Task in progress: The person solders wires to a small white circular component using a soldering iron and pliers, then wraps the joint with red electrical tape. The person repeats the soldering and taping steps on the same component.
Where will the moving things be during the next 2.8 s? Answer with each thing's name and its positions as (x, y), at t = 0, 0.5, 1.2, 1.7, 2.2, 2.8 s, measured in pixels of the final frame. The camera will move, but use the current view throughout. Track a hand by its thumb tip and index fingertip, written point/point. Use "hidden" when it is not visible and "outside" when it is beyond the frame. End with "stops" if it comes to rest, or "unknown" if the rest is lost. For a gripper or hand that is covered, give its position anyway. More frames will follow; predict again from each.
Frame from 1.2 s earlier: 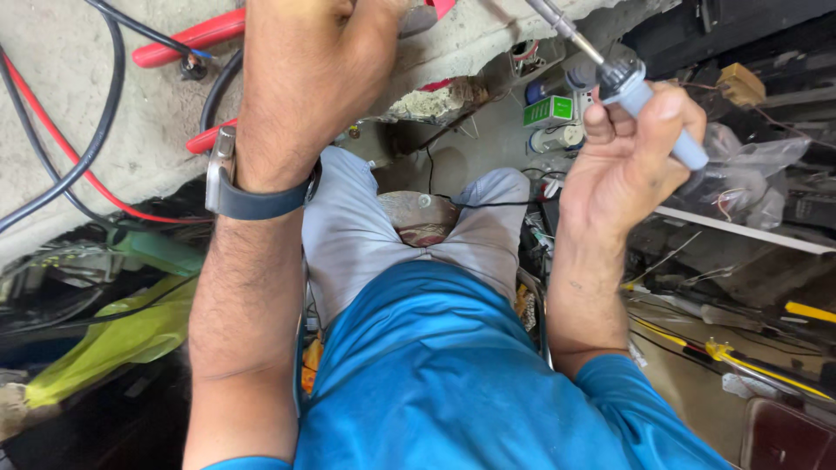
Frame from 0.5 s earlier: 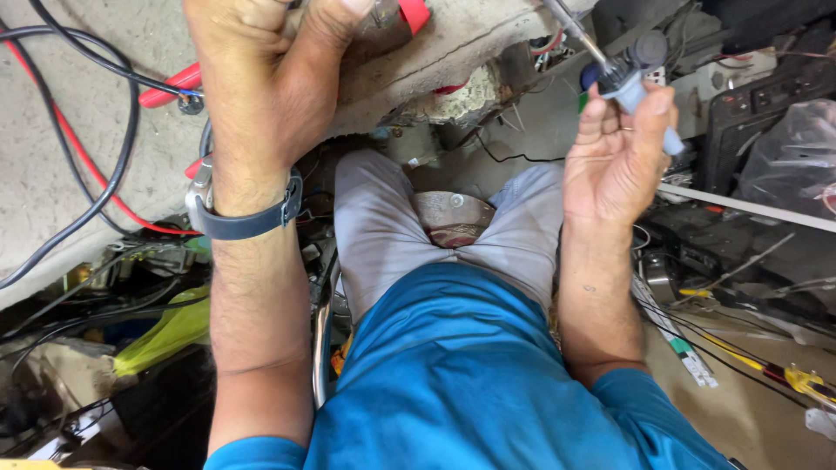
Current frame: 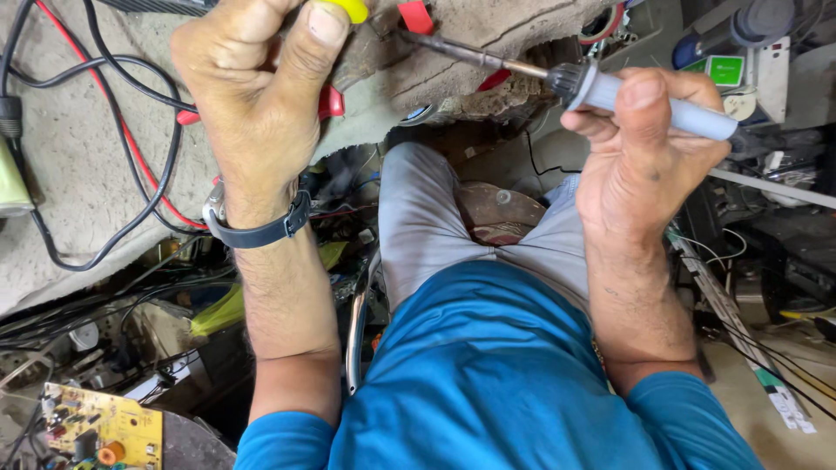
soldering iron with gray handle: (584, 87) (570, 80) (657, 58) outside outside outside
small yellow capacitor with wire lead: (345, 8) (349, 7) (357, 14) (320, 10) outside outside
left hand: (334, 5)/(331, 8) (336, 9)/(335, 1) outside/(314, 35) (308, 7)/(305, 53) (287, 21)/outside (287, 13)/outside
right hand: (653, 92)/(639, 91) (631, 86)/(622, 84) (735, 71)/(697, 65) outside outside outside

